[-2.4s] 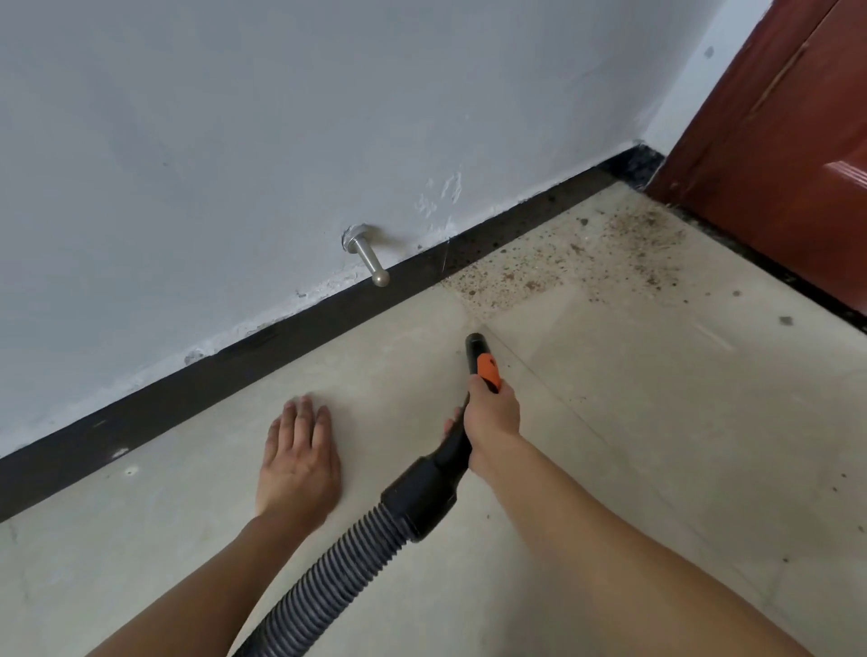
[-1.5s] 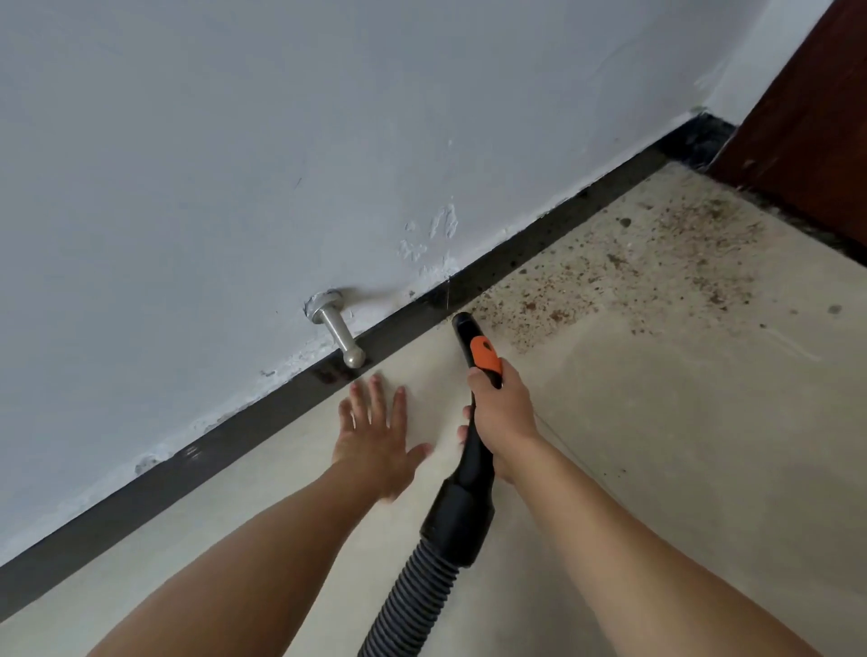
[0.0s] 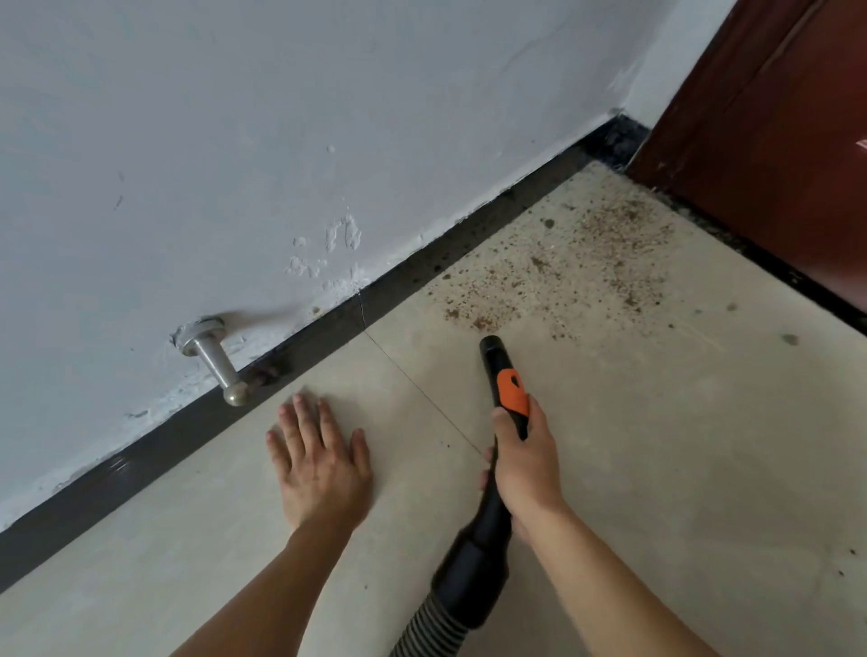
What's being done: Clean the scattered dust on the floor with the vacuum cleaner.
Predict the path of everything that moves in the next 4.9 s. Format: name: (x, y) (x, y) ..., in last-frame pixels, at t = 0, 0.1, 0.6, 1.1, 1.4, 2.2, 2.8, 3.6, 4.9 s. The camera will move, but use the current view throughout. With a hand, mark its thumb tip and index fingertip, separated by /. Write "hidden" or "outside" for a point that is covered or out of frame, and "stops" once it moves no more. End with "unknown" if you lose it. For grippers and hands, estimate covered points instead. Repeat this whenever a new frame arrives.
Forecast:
black ribbed vacuum hose with orange-trimmed nozzle: (471, 576) (483, 554) (572, 512) (639, 411) (619, 343) (618, 238) (635, 247) (473, 409) (500, 335)
left hand: (356, 433)/(316, 407) (355, 434)/(314, 405) (400, 450)/(366, 425) (660, 489)/(625, 471) (614, 395)/(598, 374) (627, 273)/(607, 258) (670, 289)/(630, 269) (483, 519)/(458, 460) (460, 380)/(475, 352)
right hand: (499, 409)/(517, 390) (512, 396)/(529, 379) (641, 402)/(652, 398) (684, 329)/(680, 329) (656, 280)/(649, 295) (626, 181)/(619, 188) (612, 187)/(605, 209) (478, 306)/(471, 316) (549, 270)/(534, 291)

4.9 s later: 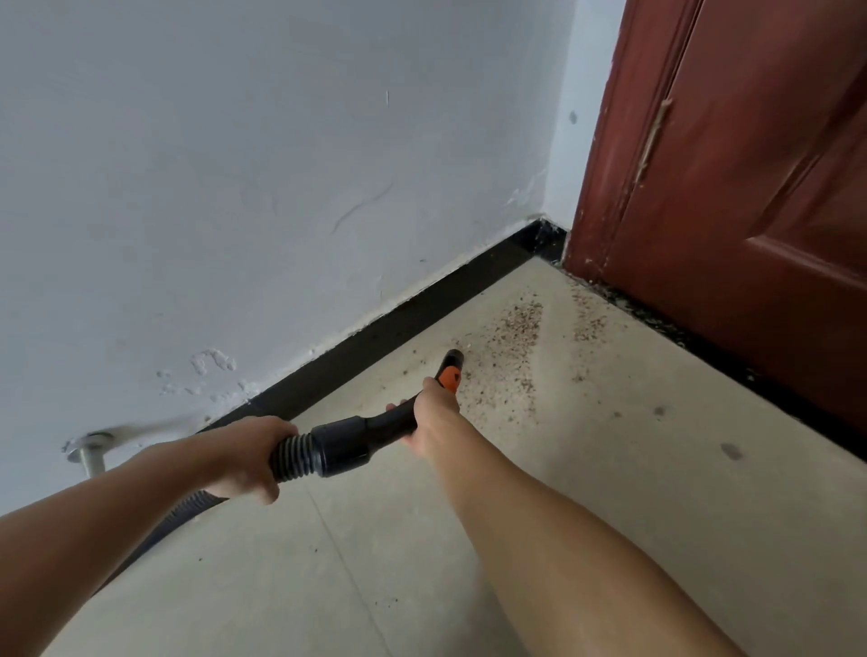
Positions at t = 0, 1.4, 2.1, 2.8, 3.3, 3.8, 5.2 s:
black ribbed vacuum hose with orange-trimmed nozzle: (340, 446) (362, 459) (220, 531) (167, 566) (302, 517) (361, 506) (327, 498)
left hand: (266, 492)/(283, 466) (287, 518)/(300, 487) outside/(109, 639) (43, 608)/(86, 579) (218, 529)/(239, 514) (274, 525)/(290, 511) (234, 550)/(255, 525)
right hand: (415, 379)/(413, 396) (416, 383)/(421, 398) (287, 461)/(294, 481) (304, 476)/(302, 494) (424, 461)/(414, 479) (461, 444)/(454, 461) (410, 422)/(409, 439)

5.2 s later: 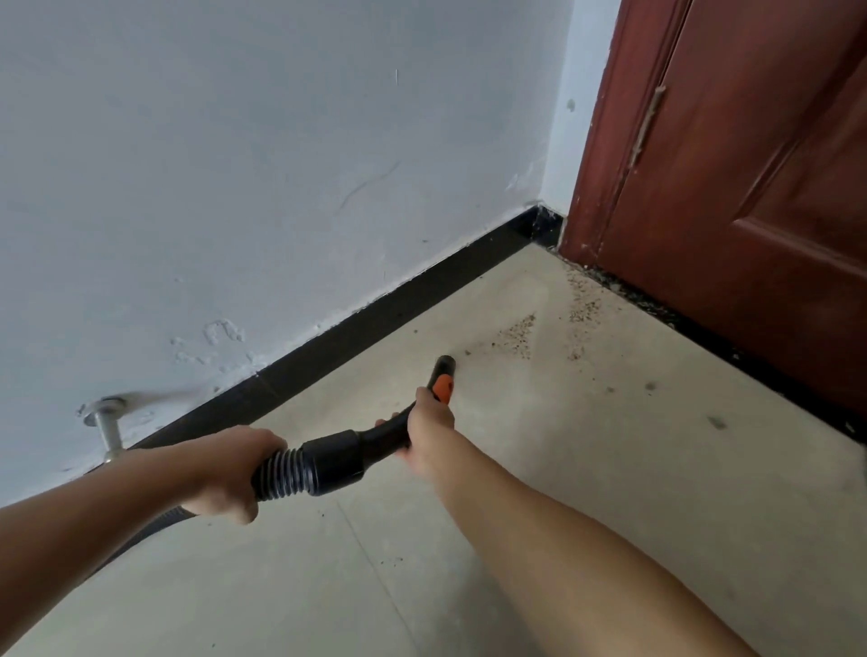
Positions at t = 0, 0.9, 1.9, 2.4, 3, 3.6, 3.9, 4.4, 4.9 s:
black ribbed vacuum hose with orange-trimmed nozzle: (333, 461) (379, 422) (405, 412) (518, 364) (525, 310) (540, 333) (554, 354) (591, 376) (524, 412)
left hand: (245, 505)/(265, 481) (305, 460)/(322, 439) (336, 419)/(352, 405) (461, 390)/(467, 368) (498, 341)/(492, 313) (494, 355)/(502, 325) (500, 369)/(514, 341) (533, 386)/(546, 357) (457, 411)/(480, 399)
right hand: (411, 392)/(409, 410) (444, 362)/(443, 379) (494, 373)/(484, 388) (573, 324)/(571, 333) (552, 265)/(553, 266) (582, 286)/(581, 285) (612, 313)/(615, 313) (659, 340)/(661, 343) (616, 383)/(595, 405)

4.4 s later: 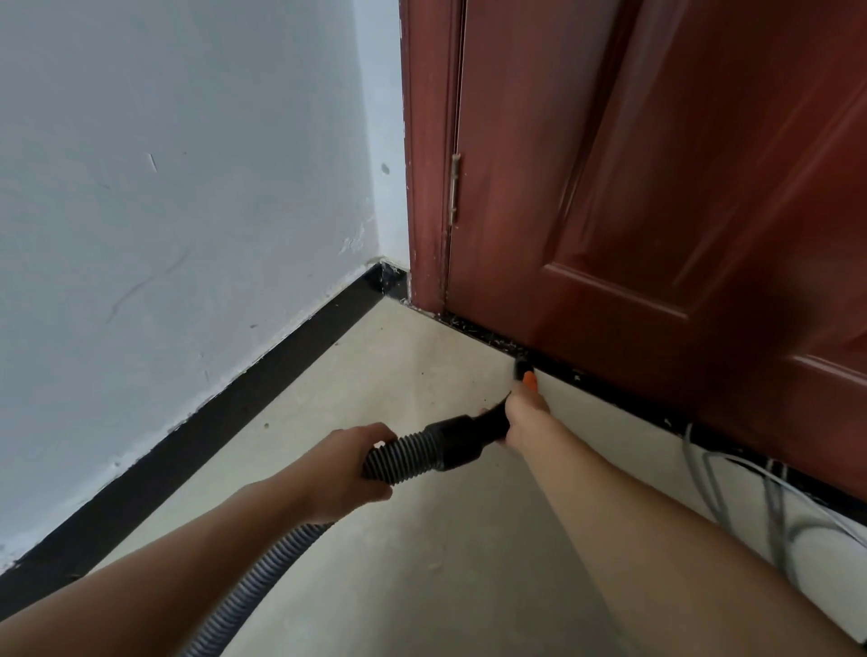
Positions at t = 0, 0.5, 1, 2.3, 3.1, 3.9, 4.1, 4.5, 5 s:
black ribbed vacuum hose with orange-trimmed nozzle: (455, 442) (396, 501) (453, 546) (339, 529) (356, 413) outside outside outside outside
left hand: (392, 482)/(402, 442) (314, 533)/(339, 509) (356, 582)/(379, 549) (243, 631)/(256, 581) (332, 487)/(313, 456) outside outside unknown
right hand: (511, 385)/(516, 383) (484, 436)/(471, 461) (542, 487)/(532, 502) (395, 437)/(398, 449) (357, 345)/(361, 356) (208, 595)/(225, 621) (266, 586)/(286, 612) outside outside

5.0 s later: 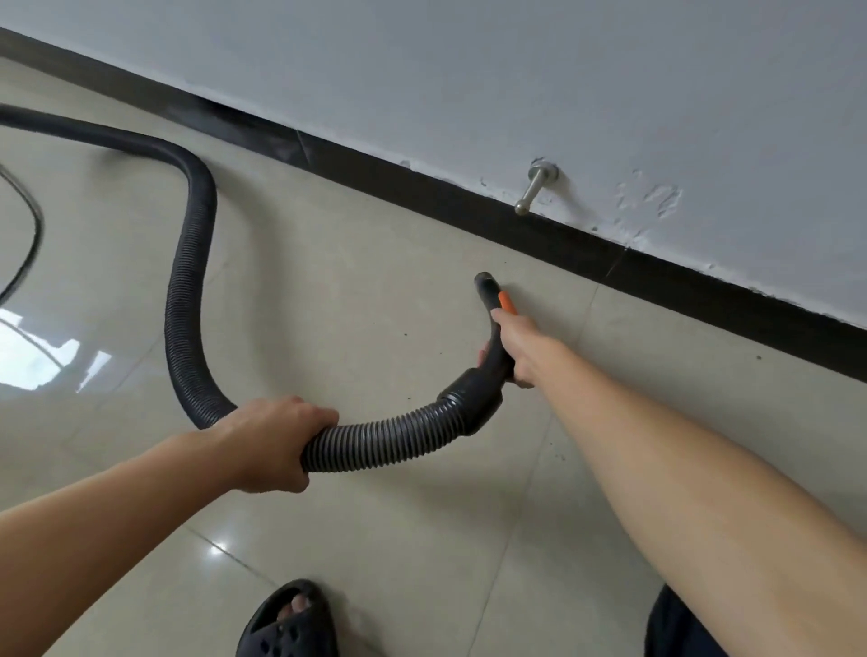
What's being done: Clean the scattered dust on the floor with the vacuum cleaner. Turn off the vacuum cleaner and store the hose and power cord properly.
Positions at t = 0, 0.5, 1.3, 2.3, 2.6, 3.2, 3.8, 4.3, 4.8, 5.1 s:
black ribbed vacuum hose with orange-trimmed nozzle: (471, 400) (428, 578) (271, 429) hidden hidden hidden hidden hidden hidden hidden
left hand: (310, 462)/(324, 443) (224, 510)/(251, 497) outside unknown
right hand: (492, 315)/(488, 327) (492, 464)/(478, 482) (322, 366)/(337, 375) unknown

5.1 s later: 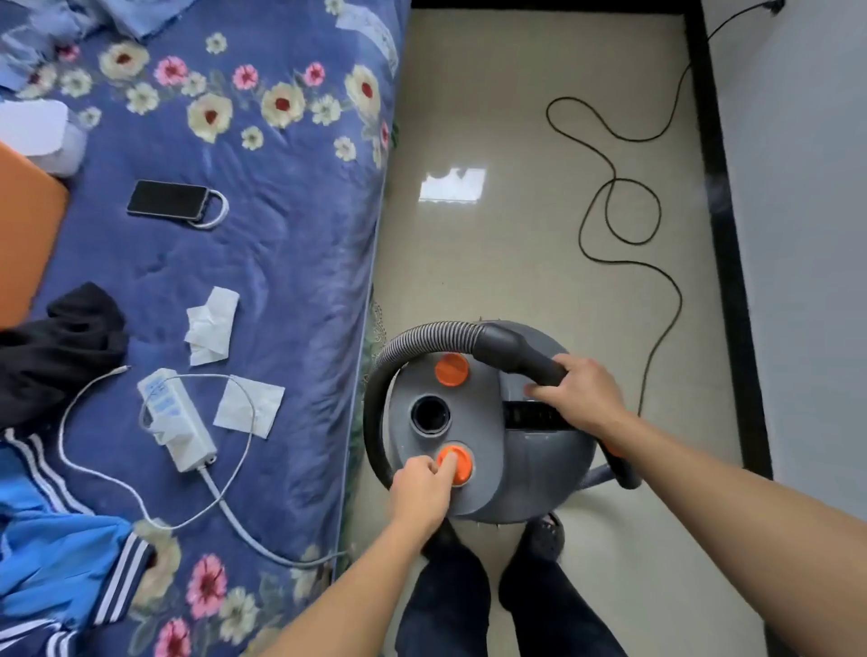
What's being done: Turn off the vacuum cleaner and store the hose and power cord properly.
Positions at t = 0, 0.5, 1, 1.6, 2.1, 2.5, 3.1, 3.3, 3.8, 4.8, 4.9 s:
black ribbed vacuum hose with orange-trimmed nozzle: (500, 347) (492, 351) (495, 352) (507, 327) (542, 331) (633, 303) (681, 444) (655, 456) (616, 470) (588, 420) (589, 438)
left hand: (454, 458)/(437, 488) (446, 457)/(441, 473) (452, 467)/(461, 482) (444, 406)/(433, 407) (465, 369)/(446, 373) (514, 404)/(500, 395) (641, 591)/(631, 553) (555, 598)/(580, 571) (520, 468)/(520, 432) (482, 439)/(466, 389) (485, 440)/(464, 387)
right hand: (523, 391)/(548, 390) (508, 396)/(533, 393) (512, 401)/(535, 396) (520, 369)/(538, 369) (545, 371)/(567, 387) (632, 345)/(646, 348) (641, 469)/(645, 480) (659, 426)/(629, 443) (621, 464)/(627, 449) (603, 453)/(612, 398) (614, 462)/(614, 403)

